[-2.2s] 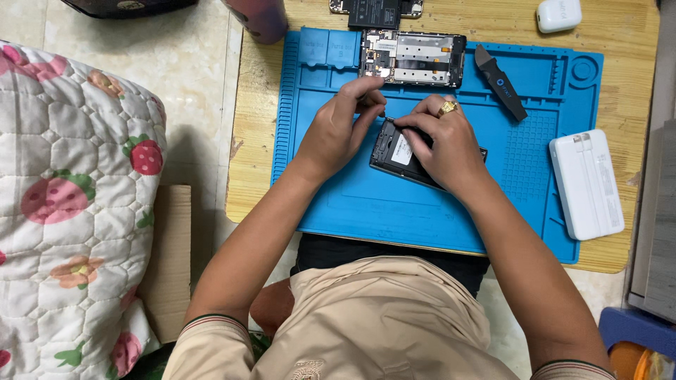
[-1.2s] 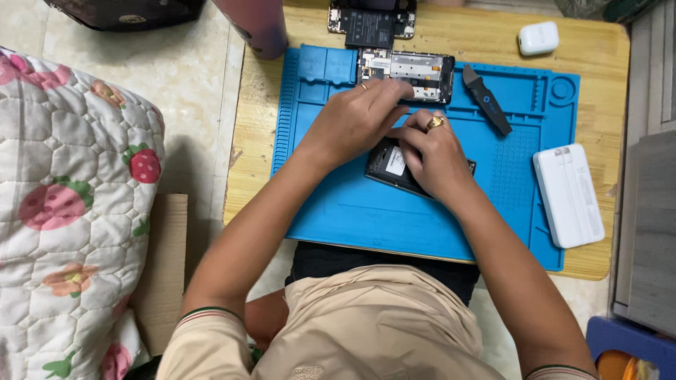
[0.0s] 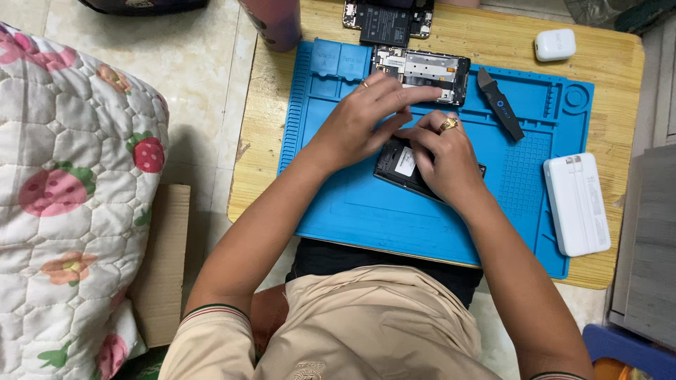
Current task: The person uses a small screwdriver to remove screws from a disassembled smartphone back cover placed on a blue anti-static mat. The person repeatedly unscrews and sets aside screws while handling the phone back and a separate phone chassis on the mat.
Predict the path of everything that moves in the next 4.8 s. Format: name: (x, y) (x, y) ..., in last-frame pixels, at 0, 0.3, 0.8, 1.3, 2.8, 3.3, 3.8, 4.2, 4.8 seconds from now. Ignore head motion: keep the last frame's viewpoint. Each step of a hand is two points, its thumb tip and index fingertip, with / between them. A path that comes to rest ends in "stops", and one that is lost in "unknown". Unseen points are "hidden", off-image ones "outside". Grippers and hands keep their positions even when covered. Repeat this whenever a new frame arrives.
small brown precision screwdriver: (402, 111) (402, 114) (353, 73) (343, 72) (389, 104) (393, 113) (392, 108) (390, 111) (392, 117)
left hand: (412, 112)/(438, 90) (414, 113)/(437, 93) (372, 79)/(370, 26) (349, 69)/(354, 38) (399, 100)/(393, 80) (401, 113)/(407, 94) (401, 116)/(405, 87) (395, 114)/(405, 99) (397, 122)/(408, 112)
right hand: (414, 138)/(400, 137) (412, 136)/(399, 133) (410, 138)/(397, 131) (412, 140)/(399, 130) (408, 139)/(413, 139) (411, 139)/(417, 141) (416, 144)/(408, 129) stops

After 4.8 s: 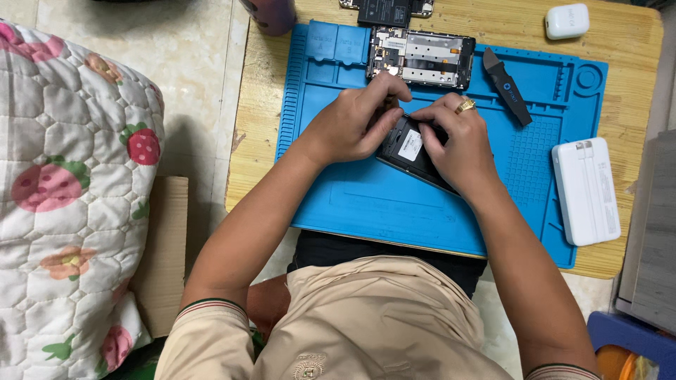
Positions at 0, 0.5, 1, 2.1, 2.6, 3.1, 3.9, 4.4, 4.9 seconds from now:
small brown precision screwdriver: (392, 103) (388, 134) (390, 131) (392, 129) (393, 124) (394, 123) (396, 121) (392, 117) (388, 90)
left hand: (397, 108)/(408, 98) (419, 135)/(434, 133) (414, 138)/(431, 140) (411, 139)/(433, 131) (409, 134)/(435, 125) (410, 132)/(436, 118) (406, 125)/(436, 108) (408, 122)/(441, 98) (394, 95)/(417, 69)
right hand: (424, 123)/(413, 117) (428, 125)/(423, 120) (429, 121)/(426, 127) (422, 124)/(419, 125) (425, 123)/(423, 125) (423, 123)/(423, 125) (422, 123)/(421, 125) (422, 124)/(417, 122) (421, 123)/(411, 120)

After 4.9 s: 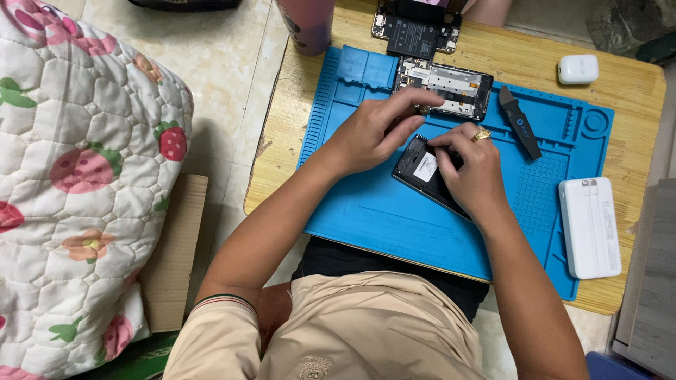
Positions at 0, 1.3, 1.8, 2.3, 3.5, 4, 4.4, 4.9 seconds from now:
small brown precision screwdriver: (416, 113) (362, 88) (404, 115) (409, 117) (430, 117) (424, 117) (425, 120) (425, 123)
left hand: (421, 118)/(444, 98) (365, 64)/(366, 77) (417, 100)/(408, 105) (421, 105)/(411, 109) (424, 127)/(456, 91) (426, 127)/(451, 90) (423, 132)/(451, 93) (425, 133)/(454, 99)

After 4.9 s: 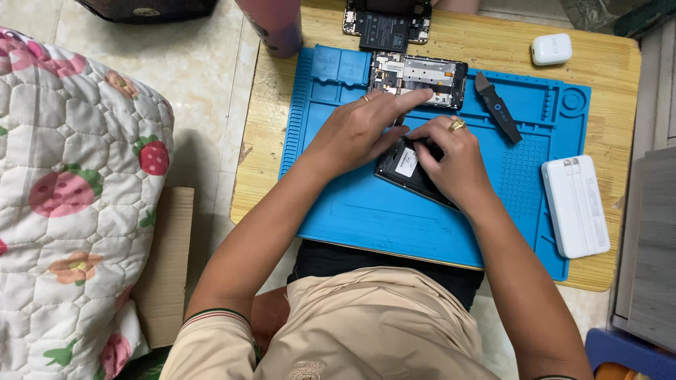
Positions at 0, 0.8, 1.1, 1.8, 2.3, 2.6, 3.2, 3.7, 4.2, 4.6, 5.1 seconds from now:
small brown precision screwdriver: (400, 117) (382, 97) (358, 78) (341, 70) (391, 107) (395, 114) (405, 124) (411, 122) (407, 120) (372, 90) (357, 80)
left hand: (402, 126)/(426, 90) (393, 111)/(387, 52) (367, 91)/(363, 79) (354, 76)/(348, 66) (399, 125)/(403, 81) (400, 128)/(409, 87) (409, 135)/(433, 105) (408, 133)/(434, 101) (406, 135)/(428, 92) (382, 104)/(381, 86) (364, 91)/(361, 78)

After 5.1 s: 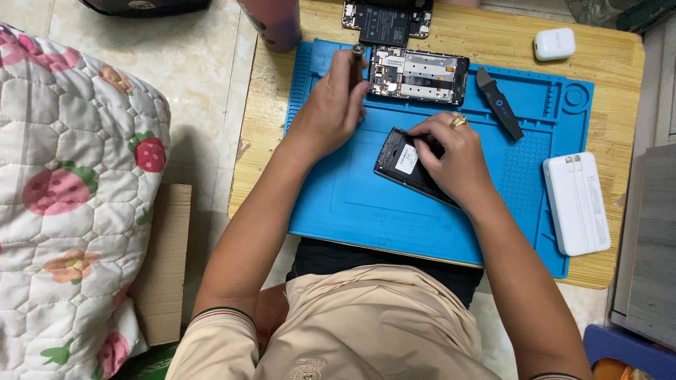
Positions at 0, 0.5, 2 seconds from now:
small brown precision screwdriver: (357, 74) (384, 97) (382, 98)
left hand: (364, 85)/(362, 72) (393, 114)/(392, 92) (390, 110)/(393, 67)
right hand: (419, 139)/(411, 134) (418, 137)/(411, 134) (426, 44)/(412, 36)

